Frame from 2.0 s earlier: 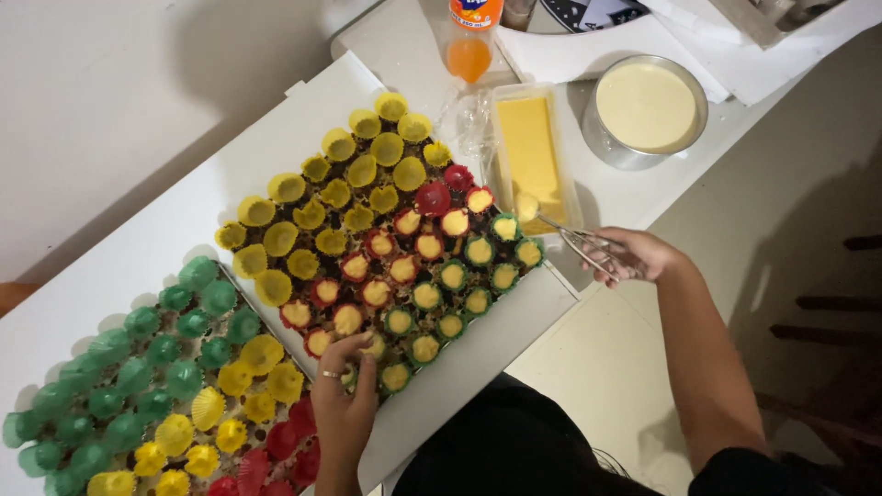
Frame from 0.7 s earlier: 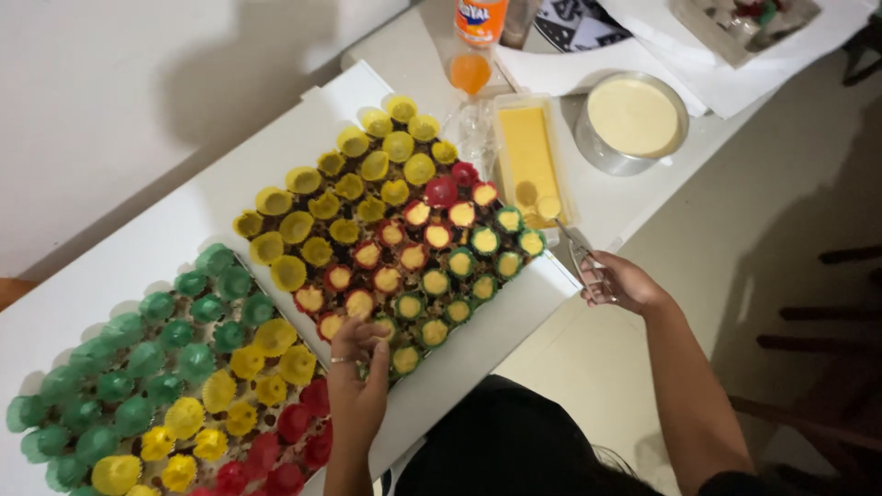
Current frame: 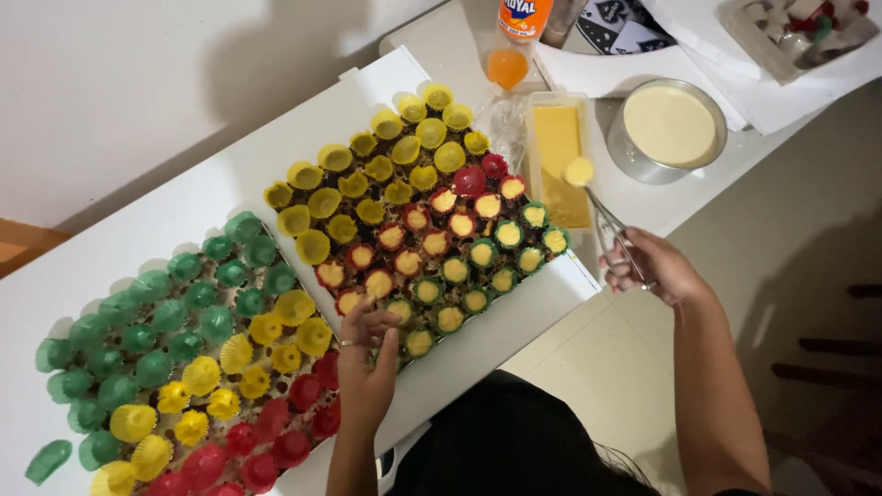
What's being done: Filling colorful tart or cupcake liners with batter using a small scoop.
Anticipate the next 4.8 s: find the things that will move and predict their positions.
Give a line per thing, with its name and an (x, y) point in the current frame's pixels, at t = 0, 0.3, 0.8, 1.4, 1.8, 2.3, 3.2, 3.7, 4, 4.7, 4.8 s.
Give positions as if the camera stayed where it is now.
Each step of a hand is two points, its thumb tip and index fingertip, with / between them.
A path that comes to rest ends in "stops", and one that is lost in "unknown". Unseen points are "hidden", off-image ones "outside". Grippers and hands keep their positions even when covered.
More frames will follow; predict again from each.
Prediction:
small metal scoop: (609, 223) (532, 191) (512, 192) (513, 196) (514, 195) (517, 192) (531, 201) (618, 201) (602, 218) (601, 230) (609, 225)
right hand: (628, 230)/(616, 248) (560, 205)/(560, 223) (536, 212)/(547, 222) (536, 216)/(546, 227) (537, 214)/(545, 227) (542, 214)/(548, 235) (555, 206)/(548, 230) (639, 215)/(619, 235) (614, 229)/(621, 227) (628, 227)/(607, 238) (639, 229)/(615, 244)

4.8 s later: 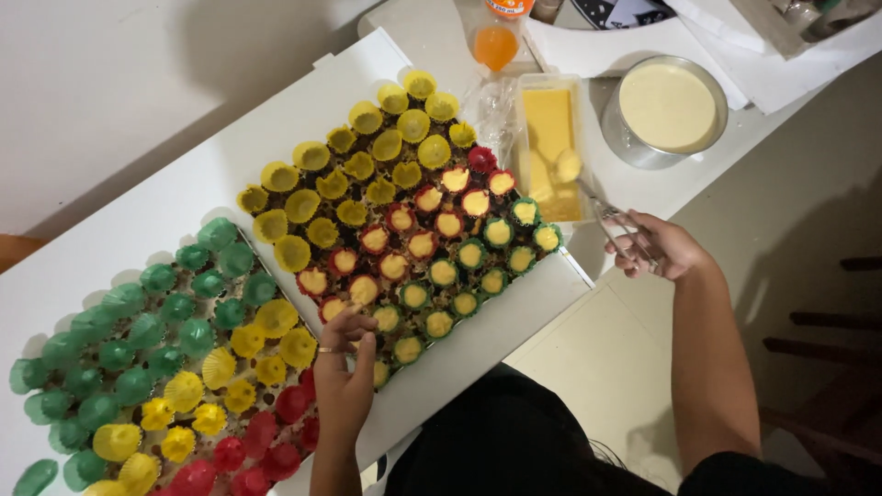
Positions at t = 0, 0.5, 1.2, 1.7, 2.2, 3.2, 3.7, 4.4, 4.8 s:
small metal scoop: (602, 209) (590, 246) (596, 240) (594, 235) (549, 167) (526, 172) (528, 170) (551, 169) (596, 217)
left hand: (367, 333)/(357, 309) (346, 335)/(335, 316) (357, 334)/(350, 310) (357, 335)/(350, 311) (362, 334)/(357, 310) stops
right hand: (633, 213)/(608, 229) (608, 247)/(593, 265) (616, 246)/(600, 264) (619, 243)/(600, 259) (577, 185)/(573, 198) (545, 193)/(558, 198) (548, 192)/(560, 198) (572, 188)/(567, 205) (612, 232)/(612, 237)

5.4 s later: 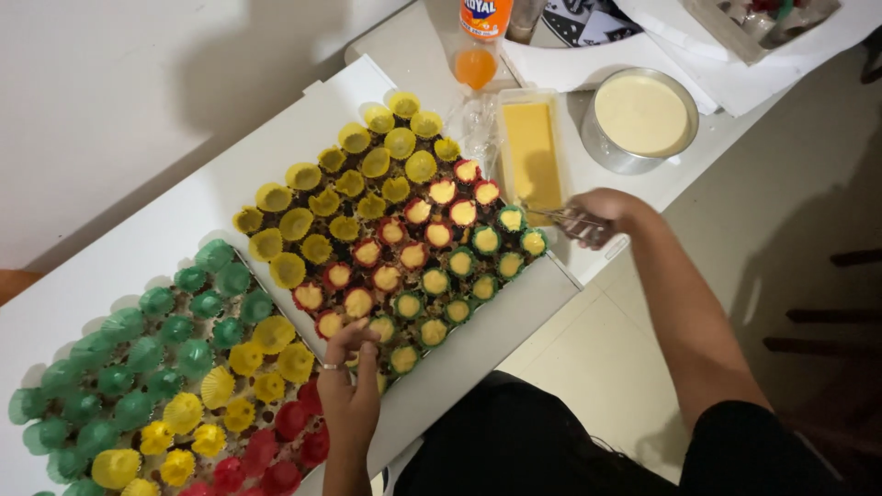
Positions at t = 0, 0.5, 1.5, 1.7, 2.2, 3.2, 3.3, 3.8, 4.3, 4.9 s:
small metal scoop: (557, 216) (584, 225) (578, 239) (585, 240) (574, 238) (496, 165) stops
left hand: (367, 343)/(364, 325) (368, 340)/(367, 326) (373, 338)/(371, 323) (372, 337)/(374, 321) (368, 341)/(367, 326) (350, 357)/(350, 343) (351, 356)/(350, 341) (353, 356)/(355, 341) (358, 357)/(362, 342) (389, 343)/(392, 328)
right hand: (570, 206)/(566, 227) (606, 237)/(591, 248) (602, 237)/(589, 257) (610, 246)/(595, 267) (598, 244)/(583, 263) (518, 181)/(524, 188) stops

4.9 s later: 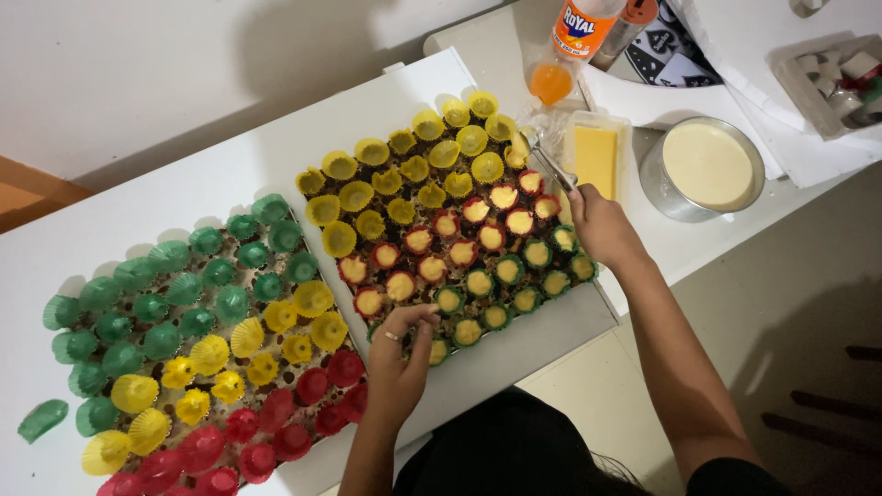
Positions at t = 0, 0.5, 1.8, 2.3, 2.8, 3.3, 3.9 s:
small metal scoop: (555, 169) (560, 170) (625, 245) (593, 249) (621, 262) (628, 250) (618, 269)
left hand: (426, 323)/(432, 309) (420, 326)/(426, 310) (740, 447)/(746, 380) (657, 429)/(669, 361) (596, 393)/(600, 366) (631, 315)/(625, 285) (623, 314)/(611, 306)
right hand: (572, 191)/(579, 200) (576, 190)/(580, 204) (632, 254)/(638, 267) (596, 250)/(601, 263) (652, 262)/(632, 277) (658, 252)/(636, 267) (649, 273)/(626, 286)

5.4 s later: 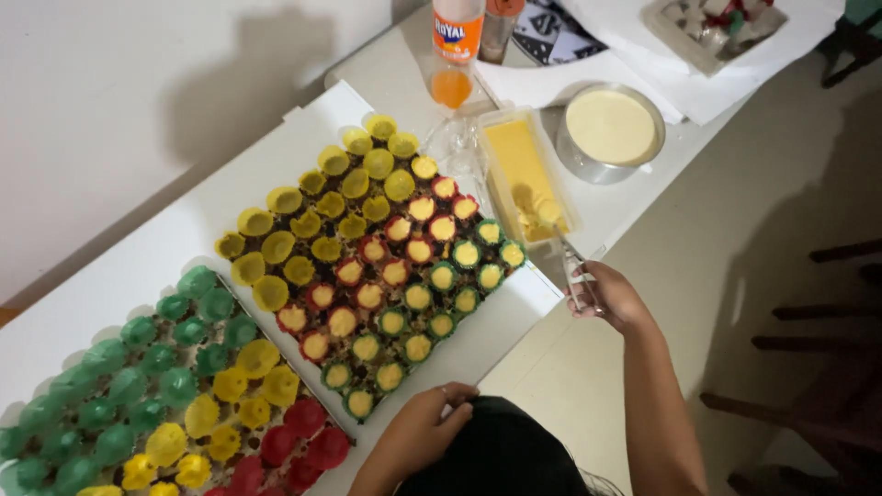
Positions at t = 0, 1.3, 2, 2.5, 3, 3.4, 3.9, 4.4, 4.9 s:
small metal scoop: (571, 256) (480, 185) (443, 186) (439, 188) (444, 185) (453, 194) (533, 187) (570, 222) (573, 235)
left hand: (470, 408)/(475, 396) (431, 405)/(439, 391) (420, 407)/(428, 392) (416, 404)/(423, 388) (415, 403)/(421, 386) (414, 402)/(421, 386) (401, 390)/(413, 382) (401, 379)/(413, 368) (401, 380)/(412, 368)
right hand: (590, 264)/(577, 276) (507, 189)/(495, 205) (460, 200)/(484, 209) (459, 207)/(485, 213) (464, 203)/(485, 216) (473, 197)/(468, 226) (560, 201)/(528, 217) (582, 231)/(591, 242) (600, 227)/(588, 243)

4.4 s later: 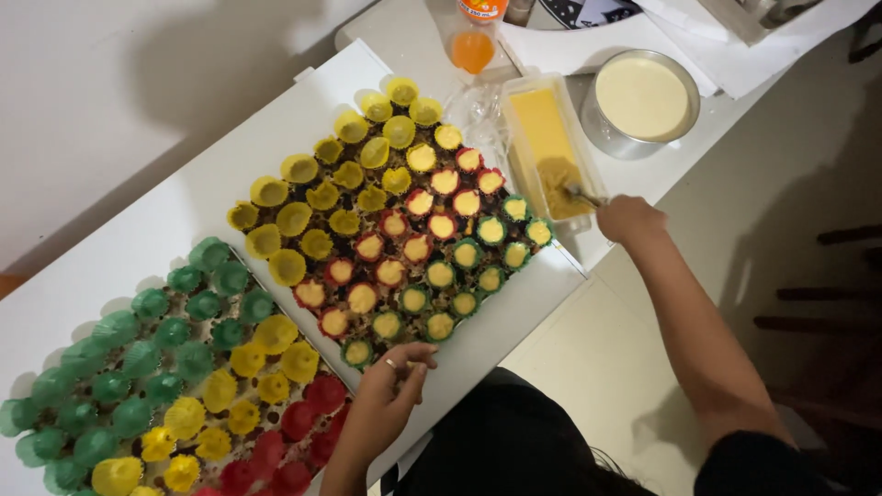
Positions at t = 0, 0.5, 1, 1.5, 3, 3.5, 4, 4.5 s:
small metal scoop: (593, 200) (596, 214) (588, 226) (589, 234) (611, 223) (478, 185) (444, 187) (446, 186)
left hand: (422, 361)/(433, 350) (422, 362)/(432, 349) (442, 363)/(453, 351) (446, 364)/(457, 354) (441, 372)/(453, 359) (432, 380)/(443, 364) (418, 384)/(432, 370) (416, 384)/(427, 370)
right hand: (606, 210)/(613, 221) (626, 206)/(612, 222) (611, 235)/(591, 249) (611, 243)/(593, 254) (633, 229)/(604, 238) (505, 197)/(498, 211) (467, 205)/(481, 201) (471, 205)/(482, 199)

